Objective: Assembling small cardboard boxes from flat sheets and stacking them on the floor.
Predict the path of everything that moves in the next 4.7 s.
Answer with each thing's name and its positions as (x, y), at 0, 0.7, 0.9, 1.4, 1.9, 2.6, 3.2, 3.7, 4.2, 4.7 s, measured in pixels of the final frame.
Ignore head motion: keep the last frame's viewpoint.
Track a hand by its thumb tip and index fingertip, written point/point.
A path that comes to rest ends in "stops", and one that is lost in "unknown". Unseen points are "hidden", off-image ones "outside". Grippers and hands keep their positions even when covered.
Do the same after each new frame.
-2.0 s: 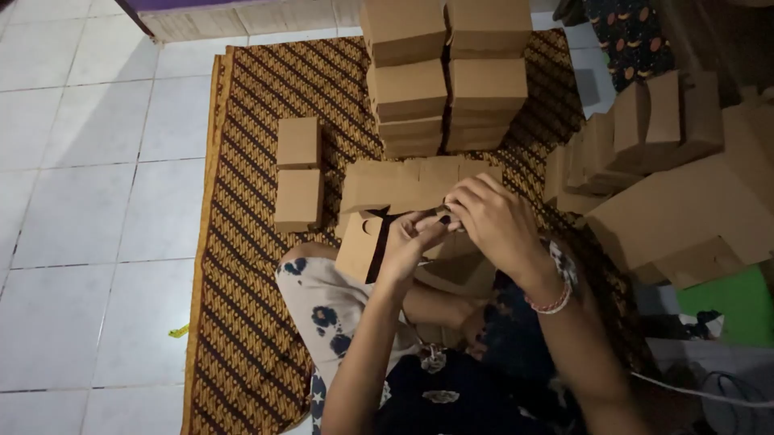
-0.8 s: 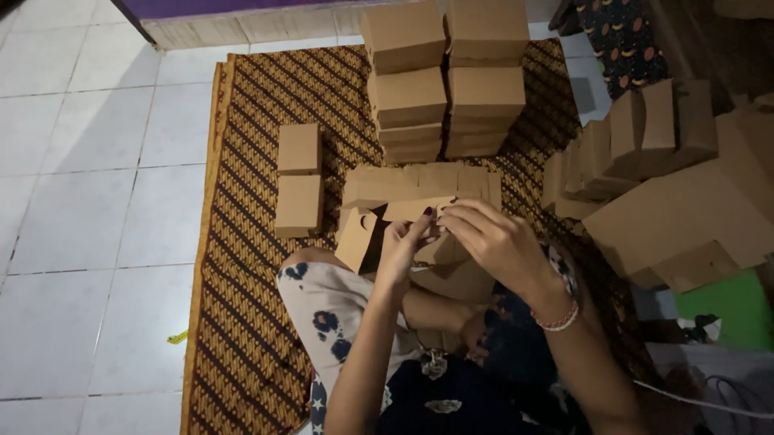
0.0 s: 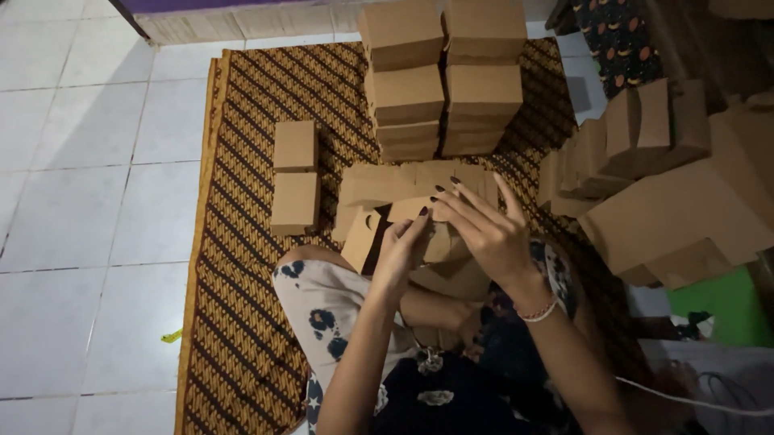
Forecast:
brown cardboard box: (414, 232) (414, 220) (412, 219) (417, 227) (420, 226) (415, 223) (420, 216) (424, 219) (429, 215) (434, 215)
left hand: (427, 211)/(428, 239) (367, 211)/(394, 212) (379, 216)/(384, 209) (383, 227)/(393, 230) (383, 208)/(405, 219) (406, 219)/(397, 204) (432, 237)/(411, 216) (421, 226)/(411, 219) (431, 226)/(407, 204) (430, 226)/(413, 205)
right hand: (449, 208)/(437, 201) (494, 205)/(481, 194) (459, 232)/(460, 195) (457, 207)/(437, 191) (461, 202)/(439, 201) (439, 223)/(455, 217) (443, 207)/(437, 207) (441, 210)/(443, 207) (449, 199)/(447, 200) (446, 203)/(446, 205)

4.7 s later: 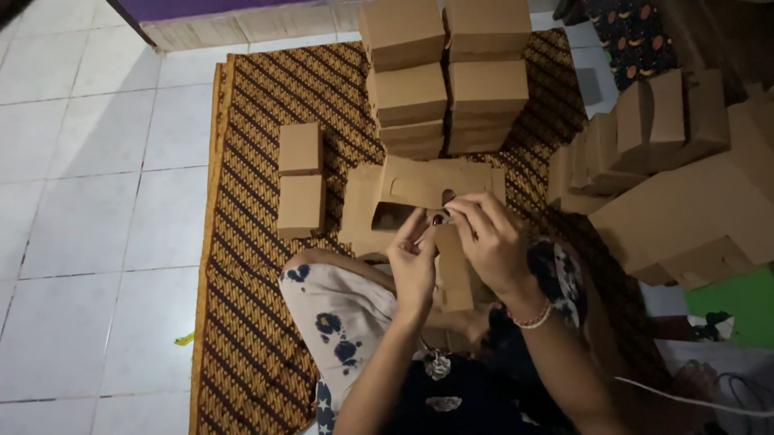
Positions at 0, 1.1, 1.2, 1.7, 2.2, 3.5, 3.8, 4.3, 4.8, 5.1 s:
brown cardboard box: (438, 217) (436, 233) (437, 233) (471, 233) (483, 211) (465, 208) (453, 219) (444, 232) stops
left hand: (434, 228)/(418, 207) (391, 216)/(389, 211) (383, 217)/(398, 217) (392, 225)/(416, 217) (322, 244)/(313, 217) (399, 241)/(367, 219) (395, 244)/(366, 222) (398, 241)/(393, 221) (387, 238)/(365, 226) (393, 251)/(371, 240)
right hand: (449, 206)/(450, 207) (495, 228)/(478, 197) (494, 231)/(481, 197) (501, 241)/(492, 222) (520, 206)/(562, 180) (541, 194)/(547, 162) (525, 213)/(525, 179) (522, 230)/(504, 208) (524, 242)/(489, 214) (525, 246)/(504, 204)

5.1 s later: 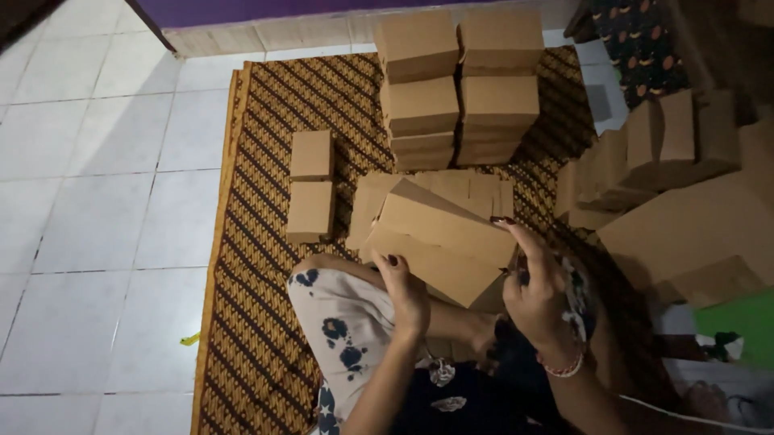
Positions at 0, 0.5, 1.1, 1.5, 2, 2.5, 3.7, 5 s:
brown cardboard box: (445, 244) (429, 229) (427, 207) (431, 218) (482, 4) outside (464, 22) (464, 22)
brown cardboard box blank: (373, 205) (373, 205) (373, 205) (373, 205) (373, 205) (373, 205) (373, 205) (423, 226)
left hand: (399, 259)/(377, 248) (389, 239)/(379, 230) (374, 222)/(370, 196) (413, 245)/(385, 215) (412, 264)/(406, 246) (415, 258)/(409, 248) (415, 274)/(408, 268) (513, 390)/(530, 370)
right hand: (530, 258)/(510, 216) (493, 261)/(475, 223) (464, 255)/(468, 241) (471, 243)/(481, 225) (522, 42)/(539, 27) (487, 3)/outside (498, 223)/(506, 216) (466, 249)/(481, 250)

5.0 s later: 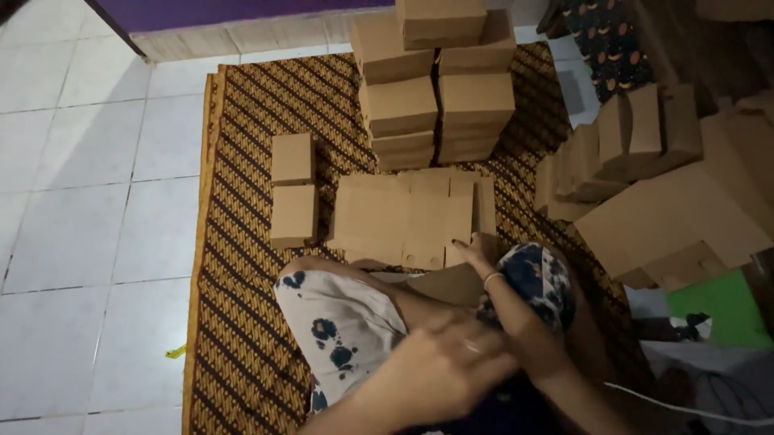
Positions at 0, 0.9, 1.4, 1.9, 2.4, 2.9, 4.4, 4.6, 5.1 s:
brown cardboard box blank: (406, 220) (421, 224) (395, 250) (438, 261) (413, 249) (421, 236) (409, 234) (409, 231) (422, 233)
left hand: (494, 371)/(510, 352) (444, 278)/(395, 225) (382, 282)/(381, 248) (378, 282)/(393, 240) (395, 247)/(387, 278) (421, 263)/(430, 243) (431, 252)/(436, 248) (431, 251)/(436, 243) (445, 263)/(439, 228)
right hand: (454, 242)/(468, 242) (475, 302)/(460, 281) (441, 276)/(426, 246) (476, 235)/(471, 227) (467, 235)/(454, 237) (481, 218)/(478, 221) (444, 236)/(446, 238) (442, 240)/(439, 238) (466, 224)/(463, 225)

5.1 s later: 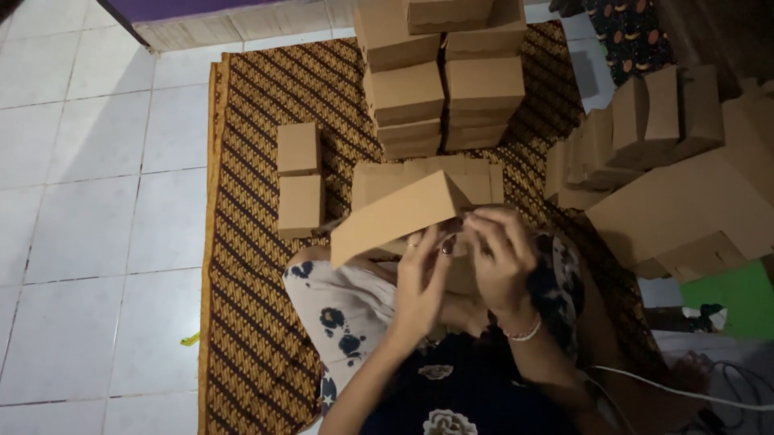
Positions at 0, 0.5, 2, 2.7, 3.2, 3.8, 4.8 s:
brown cardboard box blank: (417, 220) (443, 211) (415, 237) (405, 221) (412, 220) (407, 216) (420, 242)
left hand: (446, 253)/(441, 217) (376, 238)/(378, 220) (443, 227)/(452, 231) (446, 219)/(442, 212) (440, 224)/(438, 210) (445, 227)/(437, 204) (430, 234)/(441, 222)
right hand: (468, 213)/(464, 214) (531, 197)/(529, 197) (469, 215)/(464, 218) (459, 221)/(459, 221) (462, 221)/(461, 221) (461, 222)/(459, 212) (467, 227)/(460, 223)

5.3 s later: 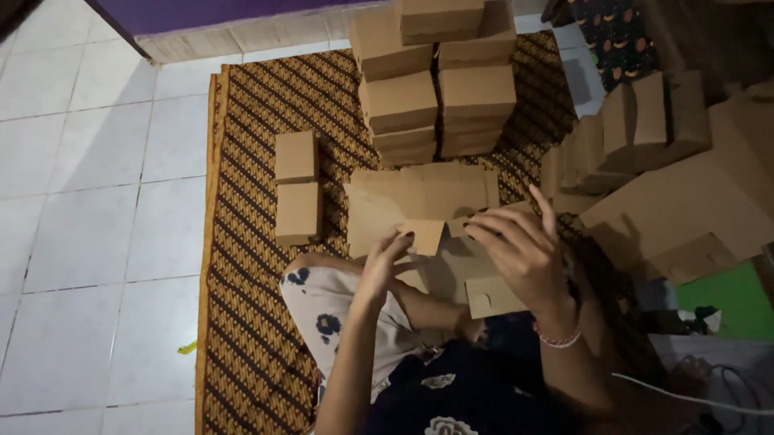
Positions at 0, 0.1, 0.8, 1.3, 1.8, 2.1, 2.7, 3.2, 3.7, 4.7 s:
brown cardboard box blank: (438, 251) (438, 250) (418, 243) (413, 249) (404, 237) (399, 233) (405, 213) (388, 219) (418, 214) (410, 220)
left hand: (412, 234)/(399, 231) (414, 228)/(397, 226) (431, 260)/(436, 239) (449, 244)/(439, 234) (438, 232)/(430, 230) (426, 219)/(413, 216) (340, 228)/(356, 220) (351, 243)/(358, 232) (402, 233)/(392, 214) (361, 216)/(369, 206)
right hand: (477, 227)/(470, 229) (477, 226)/(470, 228) (475, 218)/(474, 219) (468, 222)/(467, 223) (443, 235)/(442, 230) (440, 245)/(428, 229) (479, 225)/(506, 175) (469, 209)/(477, 192) (469, 200)/(472, 188) (449, 218)/(426, 216)

